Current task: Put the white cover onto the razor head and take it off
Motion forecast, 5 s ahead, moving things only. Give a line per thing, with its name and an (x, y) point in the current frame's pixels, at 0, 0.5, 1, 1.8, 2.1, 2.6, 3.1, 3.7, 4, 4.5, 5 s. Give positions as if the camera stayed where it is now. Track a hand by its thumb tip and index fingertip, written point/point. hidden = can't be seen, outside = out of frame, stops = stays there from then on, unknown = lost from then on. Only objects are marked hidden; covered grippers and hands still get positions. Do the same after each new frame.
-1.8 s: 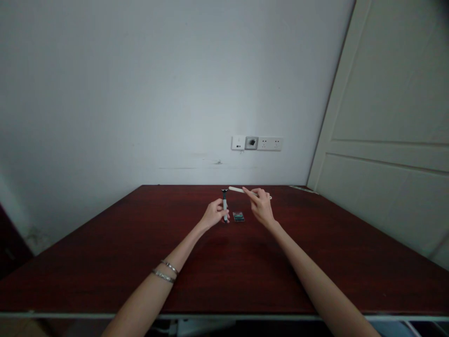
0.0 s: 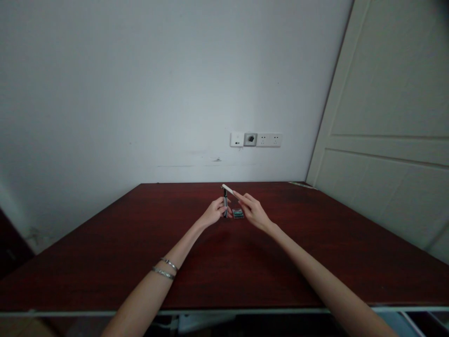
white toothbrush: (238, 197) (242, 194) (236, 201) (242, 196) (244, 196) (247, 192) (240, 202) (242, 200) (240, 203) (243, 199) (247, 195)
right hand: (242, 202)/(234, 191) (244, 202)/(237, 190) (242, 205)/(233, 194) (248, 206)/(237, 193) (250, 207)/(238, 195) (251, 204)/(242, 190) (248, 208)/(236, 197) (249, 208)/(238, 196) (249, 209)/(237, 197) (250, 209)/(239, 197) (251, 205)/(243, 192)

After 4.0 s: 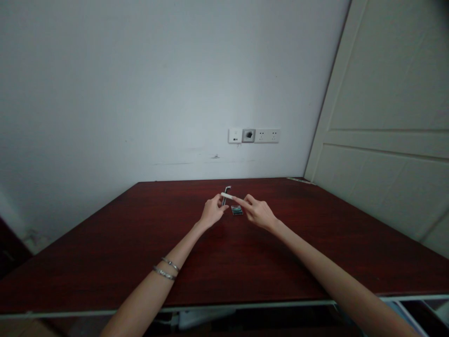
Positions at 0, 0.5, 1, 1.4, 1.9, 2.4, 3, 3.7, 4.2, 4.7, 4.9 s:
white toothbrush: (239, 199) (242, 195) (246, 191) (241, 205) (236, 200) (232, 211) (236, 200) (234, 204) (238, 203) (234, 209) (238, 199)
right hand: (248, 206)/(235, 194) (249, 205)/(237, 193) (249, 202)/(242, 189) (240, 202)/(236, 209) (234, 203)/(232, 210) (233, 208)/(231, 214) (234, 205)/(232, 212) (233, 207)/(231, 214) (236, 206)/(234, 213) (235, 205)/(233, 212) (236, 203)/(233, 210)

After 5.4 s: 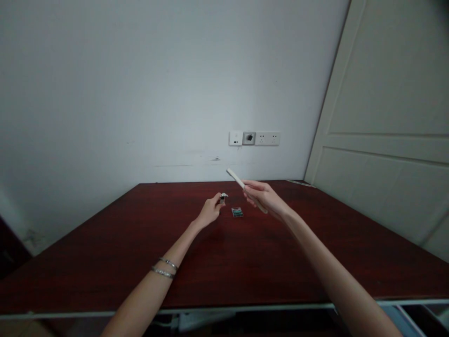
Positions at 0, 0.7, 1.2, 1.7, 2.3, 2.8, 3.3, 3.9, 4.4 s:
white toothbrush: (245, 188) (247, 198) (246, 200) (245, 199) (240, 200) (241, 196) (242, 196) (247, 191) (245, 193)
left hand: (223, 204)/(225, 202) (220, 202)/(223, 201) (222, 203)/(224, 202) (223, 204)/(225, 204) (222, 204)/(226, 202) (221, 204)/(225, 202) (223, 205)/(226, 203) (228, 209)/(228, 205) (231, 211)/(229, 209)
right hand: (244, 188)/(237, 184) (245, 199)/(243, 202) (245, 200)/(245, 204) (245, 200)/(244, 203) (240, 200)/(240, 204) (241, 198)/(240, 201) (240, 198)/(240, 201) (246, 191)/(244, 193) (242, 194)/(240, 194)

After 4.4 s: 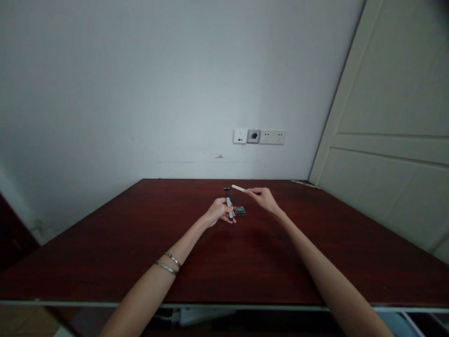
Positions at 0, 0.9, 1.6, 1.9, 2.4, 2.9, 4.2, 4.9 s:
white toothbrush: (249, 192) (244, 192) (250, 192) (252, 191) (254, 190) (244, 200) (238, 211) (243, 209)
right hand: (246, 192)/(244, 193) (243, 192)/(241, 191) (247, 191)/(244, 191) (248, 191)/(246, 191) (252, 189)/(250, 190) (242, 196)/(238, 202) (239, 203)/(236, 211) (242, 204)/(239, 211)

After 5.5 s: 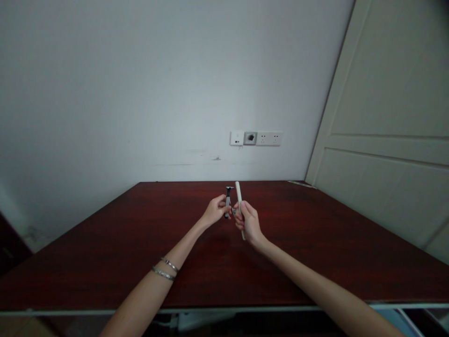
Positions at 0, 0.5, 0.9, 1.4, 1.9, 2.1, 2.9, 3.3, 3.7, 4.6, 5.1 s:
grey and black razor handle: (228, 201) (227, 202) (228, 200) (225, 196) (219, 197) (220, 197) (221, 200) (221, 200) (221, 200) (228, 203) (228, 204)
white toothbrush: (241, 206) (233, 214) (230, 215) (239, 204) (243, 203) (243, 207) (240, 220) (238, 221) (245, 209) (242, 197) (247, 188)
left hand: (233, 208)/(230, 205) (232, 208)/(229, 205) (231, 207)/(229, 205) (227, 205)/(227, 199) (220, 199)/(224, 195) (221, 200)/(224, 196) (222, 202)/(227, 199) (222, 202)/(227, 198) (223, 202)/(228, 199) (233, 205)/(232, 207) (233, 205)/(231, 208)
right hand: (238, 206)/(235, 212) (233, 207)/(230, 214) (230, 208)/(227, 216) (238, 201)/(236, 209) (244, 205)/(238, 194) (242, 211)/(237, 200) (242, 219)/(236, 208) (240, 219)/(235, 207) (241, 215)/(236, 204) (243, 200)/(237, 190) (244, 192)/(239, 184)

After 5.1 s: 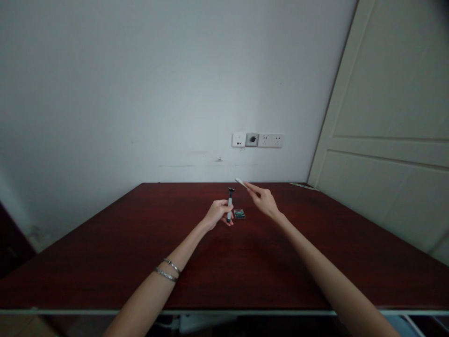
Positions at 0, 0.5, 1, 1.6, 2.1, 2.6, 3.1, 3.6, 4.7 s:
grey and black razor handle: (230, 205) (229, 202) (231, 205) (224, 199) (218, 192) (219, 195) (223, 198) (226, 202) (226, 203)
white toothbrush: (249, 189) (247, 195) (239, 198) (249, 193) (250, 213) (245, 225) stops
left hand: (235, 206)/(233, 209) (232, 204)/(234, 201) (234, 205)/(236, 202) (228, 202)/(229, 199) (222, 195)/(221, 191) (223, 198)/(223, 193) (226, 201)/(226, 196) (229, 206)/(230, 202) (231, 205)/(230, 201)
right hand: (247, 193)/(242, 185) (248, 195)/(243, 186) (241, 201)/(235, 191) (249, 194)/(242, 186) (250, 215)/(246, 212) (245, 226)/(240, 224) (245, 226)/(239, 225) (244, 208)/(240, 208) (241, 213)/(240, 214)

